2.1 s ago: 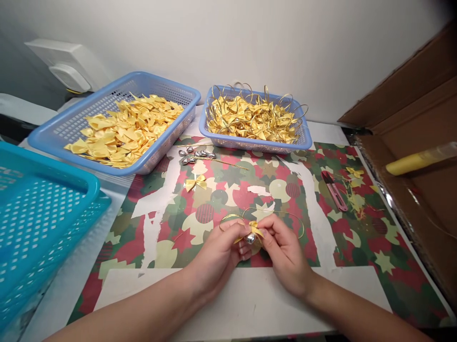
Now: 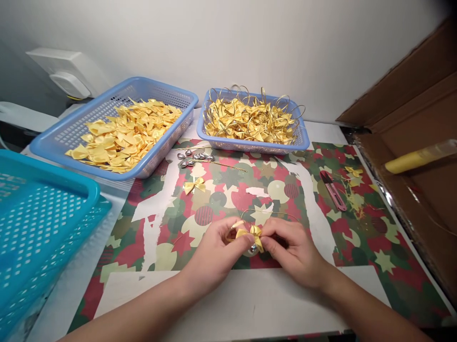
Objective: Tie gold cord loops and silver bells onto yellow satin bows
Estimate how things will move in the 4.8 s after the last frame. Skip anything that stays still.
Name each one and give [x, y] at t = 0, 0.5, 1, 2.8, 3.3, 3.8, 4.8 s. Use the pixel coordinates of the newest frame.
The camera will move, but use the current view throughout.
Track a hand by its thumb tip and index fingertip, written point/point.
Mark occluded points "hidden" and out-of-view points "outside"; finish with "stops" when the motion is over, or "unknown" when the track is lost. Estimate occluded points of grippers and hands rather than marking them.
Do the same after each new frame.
yellow satin bow with silver bell and gold loop: [252, 237] [253, 232] [260, 240] [232, 210] [234, 212] [241, 219] [251, 228]
left hand: [256, 234]/[240, 246] [253, 235]/[245, 249] [256, 239]/[250, 253] [239, 207]/[225, 222] [242, 209]/[224, 224] [251, 219]/[240, 213] [251, 231]/[243, 235]
right hand: [261, 235]/[263, 249] [264, 243]/[257, 233] [274, 241]/[266, 246] unknown

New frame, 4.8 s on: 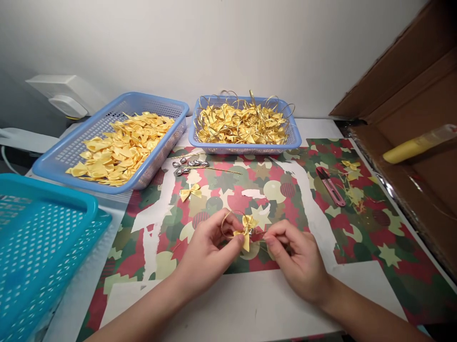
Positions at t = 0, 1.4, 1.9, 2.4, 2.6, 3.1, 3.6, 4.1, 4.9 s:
yellow satin bow with silver bell and gold loop: [246, 231] [249, 233] [250, 233] [251, 233] [250, 233] [252, 234] [253, 236] [254, 235] [251, 245]
left hand: [246, 234]/[238, 238] [251, 238]/[244, 237] [249, 236]/[245, 237] [251, 233]/[246, 234] [251, 235]/[246, 234] [252, 236]/[247, 235] [253, 237]/[248, 240] [256, 237]/[247, 235] [249, 239]/[246, 255]
right hand: [269, 236]/[271, 249] [267, 239]/[270, 256] [267, 242]/[271, 257] [261, 240]/[267, 254] [261, 239]/[266, 253] [264, 239]/[270, 253] [263, 240]/[270, 254] [259, 237]/[267, 249] [258, 245]/[263, 257]

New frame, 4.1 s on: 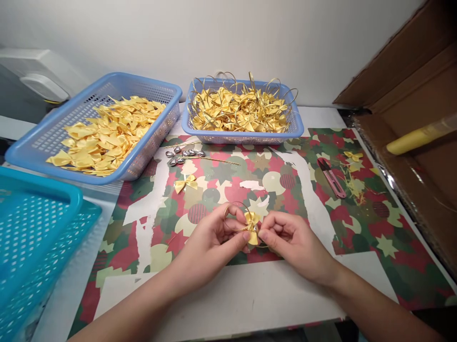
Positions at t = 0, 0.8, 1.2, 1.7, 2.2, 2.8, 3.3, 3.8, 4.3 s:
yellow satin bow with silver bell and gold loop: [252, 228] [248, 238] [248, 240] [247, 225] [250, 223] stops
left hand: [254, 230]/[245, 228] [247, 231]/[243, 247] [245, 236]/[244, 248] [247, 218]/[244, 233] [247, 220]/[245, 237] [245, 221]/[247, 233] [249, 222]/[249, 234] [250, 227]/[245, 226] [244, 229]/[243, 231]
right hand: [257, 230]/[265, 242] [256, 238]/[261, 249] [257, 239]/[262, 252] [261, 230]/[266, 244] stops

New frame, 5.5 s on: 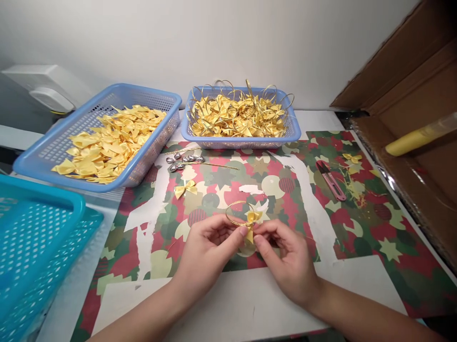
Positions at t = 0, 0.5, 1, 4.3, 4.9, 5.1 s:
yellow satin bow with silver bell and gold loop: [252, 225] [251, 232] [253, 230] [231, 225] [224, 270] [224, 270]
left hand: [251, 227]/[252, 234] [248, 231]/[251, 238] [246, 232]/[248, 238] [220, 219]/[224, 224] [248, 221]/[268, 163] unknown
right hand: [256, 236]/[253, 240] [259, 237]/[258, 246] [275, 233]/[265, 226] unknown

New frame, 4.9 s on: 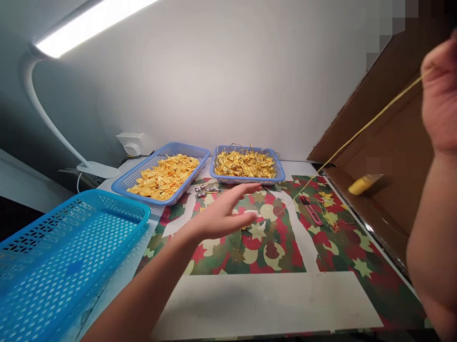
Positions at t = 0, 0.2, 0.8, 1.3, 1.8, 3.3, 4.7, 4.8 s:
yellow satin bow with silver bell and gold loop: [245, 227] [245, 227] [245, 227] [245, 227] [245, 227] [249, 227] [262, 229] [261, 229]
needle with yellow thread: hidden [317, 126] hidden hidden [259, 227] [303, 185] [296, 167] [294, 168]
left hand: [252, 216]/[262, 189] [312, 197]/[317, 190] [268, 220]/[275, 233] [257, 212]/[261, 232] [267, 231]/[278, 254] [247, 252]/[252, 241] [255, 250]/[256, 246] [253, 248]/[256, 242]

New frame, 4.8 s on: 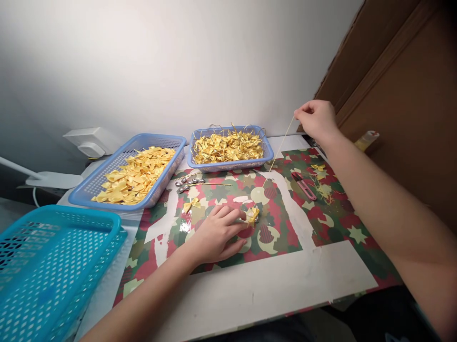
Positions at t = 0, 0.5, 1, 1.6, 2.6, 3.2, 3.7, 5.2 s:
needle with yellow thread: [282, 143] [285, 145] [290, 140] [292, 132] [250, 140] [242, 197] [241, 197] [239, 194]
left hand: [245, 238]/[248, 230] [246, 220]/[247, 217] [246, 212]/[246, 220] [251, 207]/[250, 208] [256, 179]/[260, 186] [239, 170]/[237, 187] [236, 170]/[235, 186] [233, 170]/[230, 184]
right hand: [297, 114]/[296, 117] [299, 116]/[300, 119] [302, 108]/[307, 111] [308, 94]/[308, 101] [247, 56]/[247, 61] [227, 149]/[224, 147] [247, 201]/[248, 204] [247, 208]/[249, 214]

